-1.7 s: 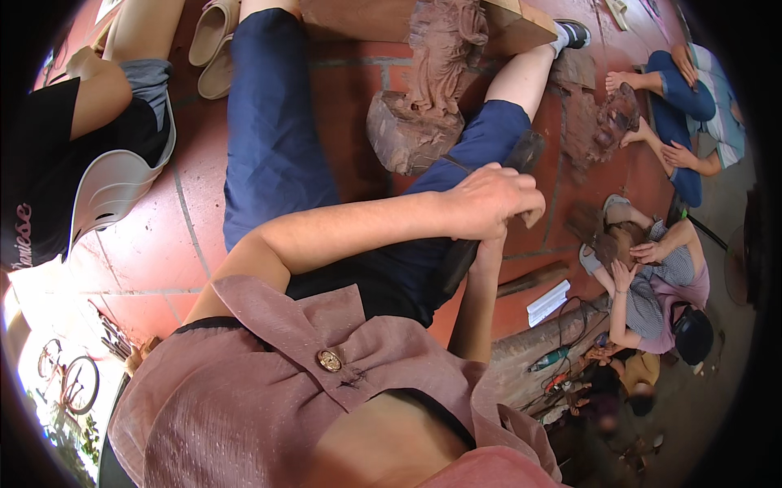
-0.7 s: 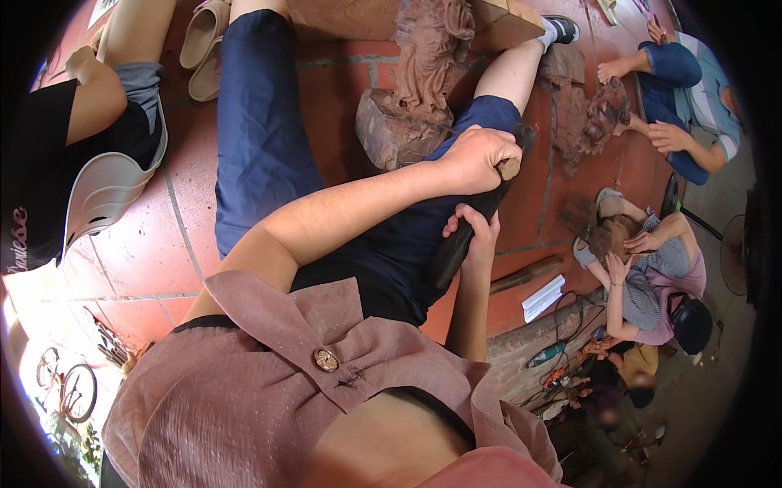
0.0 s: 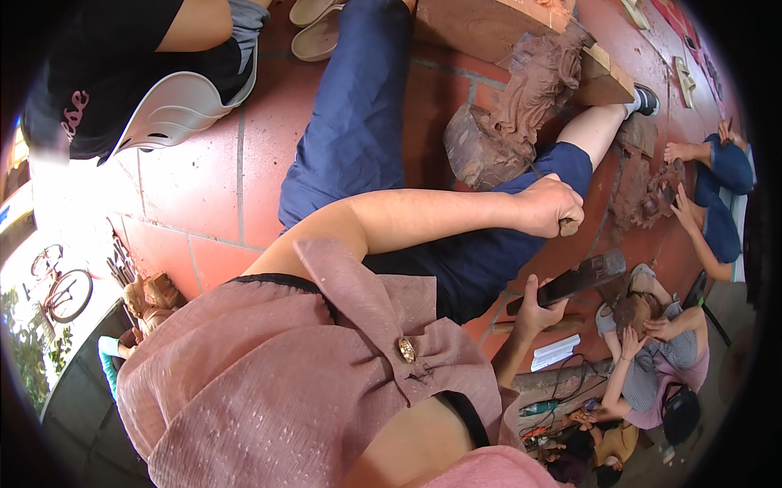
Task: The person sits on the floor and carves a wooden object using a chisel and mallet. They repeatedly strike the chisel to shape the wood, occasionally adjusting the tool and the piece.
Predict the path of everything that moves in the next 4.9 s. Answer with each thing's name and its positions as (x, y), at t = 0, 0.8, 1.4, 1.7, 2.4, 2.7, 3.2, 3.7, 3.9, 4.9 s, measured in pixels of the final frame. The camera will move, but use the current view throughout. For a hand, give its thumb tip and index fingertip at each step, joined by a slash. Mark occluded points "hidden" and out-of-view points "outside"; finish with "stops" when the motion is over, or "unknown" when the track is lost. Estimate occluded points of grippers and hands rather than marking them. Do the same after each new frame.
wooden-handled chisel: (552, 201) (548, 209) (557, 195) (553, 198) (553, 203) (544, 201) (533, 185) (533, 184) (533, 185) (556, 196)
long dark wooden mallet: (566, 284) (560, 271) (568, 275) (556, 271) (561, 272) (557, 279) (523, 245) (523, 238) (526, 240) (572, 279)
left hand: (557, 228)/(560, 227) (551, 233)/(552, 235) (567, 214)/(567, 218) (560, 221)/(561, 222) (560, 228)/(558, 229) (548, 224)/(548, 224) (541, 231)/(539, 221) (541, 225)/(540, 218) (541, 220)/(543, 214) (558, 220)/(566, 226)
right hand: (532, 272)/(550, 272) (520, 269)/(535, 271) (530, 270)/(545, 274) (521, 268)/(536, 267) (522, 270)/(536, 272) (519, 268)/(532, 273) (504, 260)/(520, 261) (505, 258)/(520, 258) (507, 258)/(524, 258) (531, 268)/(549, 271)

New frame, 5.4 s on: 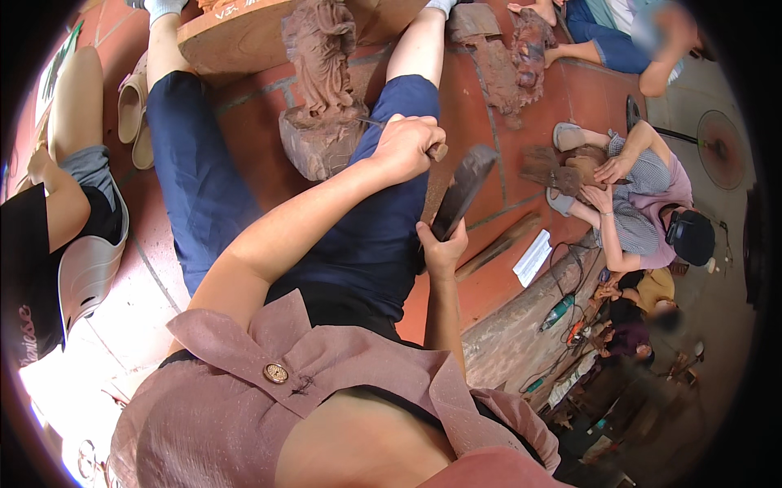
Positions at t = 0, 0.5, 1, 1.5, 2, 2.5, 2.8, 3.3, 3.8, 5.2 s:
wooden-handled chisel: (406, 137) (398, 131) (383, 140) (369, 139) (395, 165) (382, 157) (377, 143) (360, 151) (351, 152) (341, 75)
long dark wooden mallet: (456, 203) (440, 196) (455, 205) (403, 189) (451, 198) (437, 193) (444, 199) (406, 205) (394, 201) (417, 205)
left hand: (425, 152)/(430, 154) (426, 149)/(429, 147) (403, 157)/(402, 157) (398, 168)/(395, 161) (410, 189)/(410, 188) (403, 173)/(400, 173) (395, 159)/(393, 157) (386, 176)/(375, 167) (382, 175)/(369, 166) (353, 86)/(349, 60)
right hand: (422, 222)/(435, 208) (418, 221)/(431, 207) (417, 221)/(434, 208) (401, 216)/(416, 206) (417, 218)/(433, 209) (410, 220)/(426, 213) (410, 216)/(427, 211) (402, 222)/(419, 209) (408, 219)/(418, 206) (406, 207)/(403, 186)

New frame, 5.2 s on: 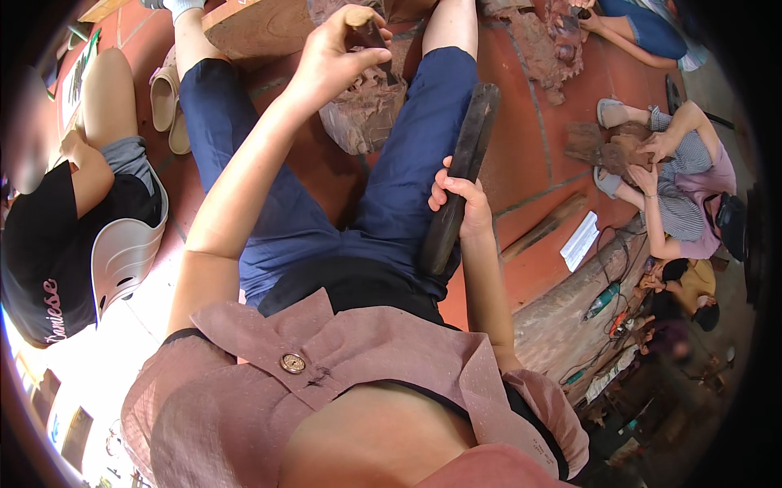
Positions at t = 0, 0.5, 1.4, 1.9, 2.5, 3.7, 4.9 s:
wooden-handled chisel: (373, 46) (406, 44) (404, 53) (281, 65) (312, 64) (265, 80) (437, 134)
long dark wooden mallet: (461, 178) (476, 145) (479, 95) (456, 167) (460, 167) (461, 165) (463, 179)
left hand: (386, 57)/(379, 32) (413, 61)/(416, 30) (416, 62)/(417, 35) (268, 25)/(287, 22) (299, 44)/(297, 36) (250, 35)/(267, 25) (471, 144)/(485, 128)
right hand: (449, 179)/(446, 159) (454, 164)/(462, 121) (476, 134)/(492, 79) (448, 162)/(453, 137) (458, 152)/(455, 135) (460, 154)/(456, 136) (475, 148)/(461, 137)

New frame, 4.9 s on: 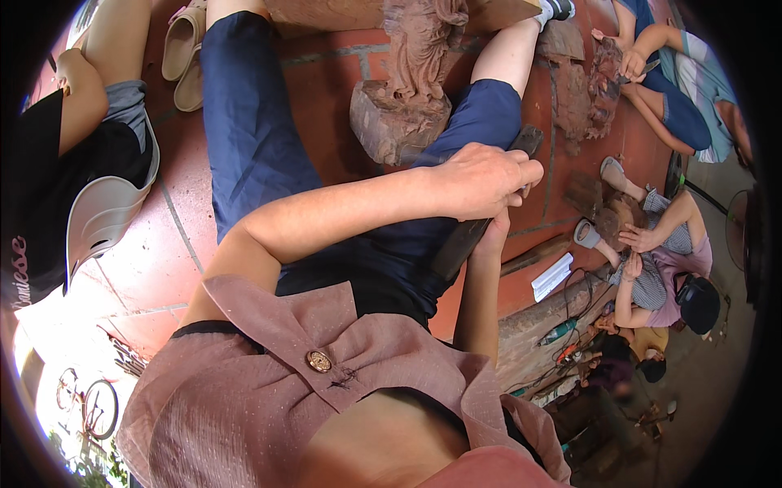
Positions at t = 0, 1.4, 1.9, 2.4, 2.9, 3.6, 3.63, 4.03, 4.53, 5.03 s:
wooden-handled chisel: (477, 174) (432, 127) (477, 146) (460, 134) (465, 114) (458, 119) (460, 121) (459, 111) (461, 113) (456, 104)
long dark wooden mallet: (479, 215) (518, 207) (498, 224) (497, 214) (547, 224) (519, 197) (519, 196) (505, 172) (537, 199) (516, 185)
left hand: (505, 195)/(523, 185) (465, 142)/(468, 136) (509, 167)/(517, 151) (503, 153)/(483, 143) (498, 128)/(491, 125) (501, 129)/(481, 129) (503, 132)/(483, 131) (495, 115)/(478, 117) (501, 120)/(483, 121) (490, 117)/(482, 113)
right hand: (500, 190)/(487, 173) (484, 222)/(498, 194) (490, 227)/(496, 199) (472, 229)/(484, 204) (499, 220)/(515, 210) (482, 215)/(500, 206) (483, 215)/(501, 206) (487, 206)/(505, 195) (488, 205)/(511, 195) (481, 200)/(501, 187)

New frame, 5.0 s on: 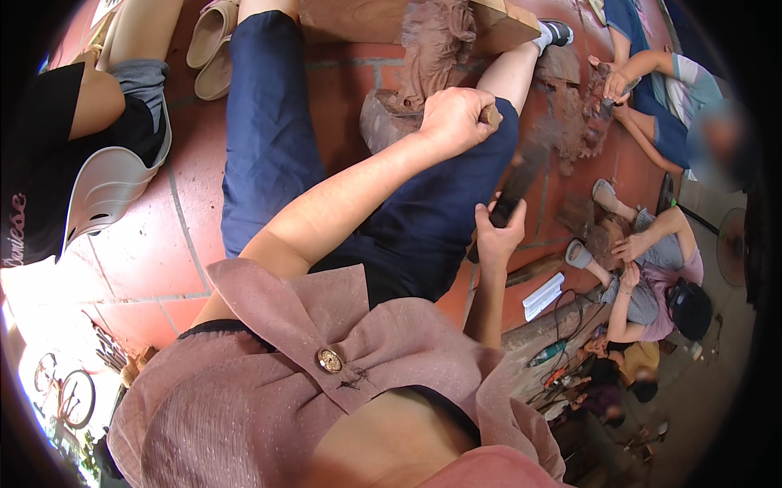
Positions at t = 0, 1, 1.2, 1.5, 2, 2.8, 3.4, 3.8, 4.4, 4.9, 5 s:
wooden-handled chisel: (459, 113) (465, 121) (462, 118) (461, 114) (460, 115) (463, 126) (457, 121) (454, 111) (448, 122) (461, 133) (456, 130)
long dark wooden mallet: (512, 193) (538, 205) (503, 174) (504, 173) (520, 195) (548, 214) (537, 200) (515, 174) (494, 170) (527, 205) (537, 211)
left hand: (490, 127)/(483, 122) (498, 130)/(486, 131) (492, 125)/(484, 127) (490, 125)/(485, 121) (491, 124)/(484, 120) (498, 134)/(481, 131) (496, 124)/(475, 126) (495, 116)/(474, 116) (486, 130)/(471, 130) (497, 145)/(476, 141) (494, 142)/(472, 137)
right hand: (478, 206)/(497, 195) (487, 207)/(511, 198) (480, 206)/(500, 195) (478, 203)/(498, 190) (479, 210)/(499, 194) (490, 214)/(516, 202) (486, 208)/(515, 197) (483, 200)/(508, 184) (477, 207)/(501, 192) (484, 213)/(508, 206) (486, 213)/(513, 205)

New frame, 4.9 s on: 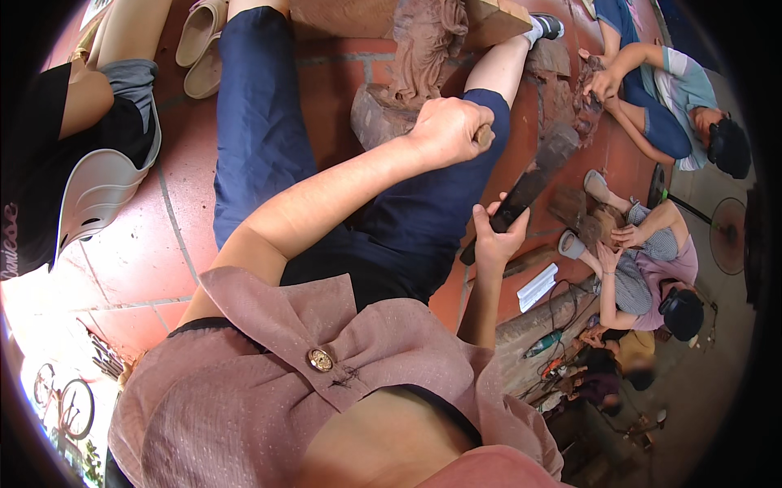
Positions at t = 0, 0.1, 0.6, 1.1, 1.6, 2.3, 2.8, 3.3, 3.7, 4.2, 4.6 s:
wooden-handled chisel: (455, 126) (450, 122) (444, 113) (435, 105) (426, 122) (455, 134) (462, 145) (446, 126) (446, 103) (443, 104) (447, 116)
long dark wooden mallet: (522, 196) (532, 202) (519, 185) (483, 158) (483, 173) (475, 208) (478, 210) (493, 195) (556, 206) (498, 160) (503, 178)
left hand: (491, 137)/(470, 133) (489, 134)/(467, 129) (483, 126)/(458, 120) (478, 120)/(460, 114) (456, 134)/(432, 126) (475, 149)/(479, 138) (475, 154)/(485, 146) (485, 143)/(461, 137) (484, 108)/(459, 111) (479, 111)/(461, 112) (476, 127)/(464, 121)
right hand: (478, 205)/(502, 198) (481, 205)/(508, 197) (469, 200)/(494, 190) (468, 197)/(495, 176) (453, 209)/(475, 188) (463, 208)/(470, 189) (469, 208)/(473, 188) (468, 213)/(479, 187) (493, 201)/(518, 191) (476, 203)/(495, 186) (470, 207)/(490, 190)

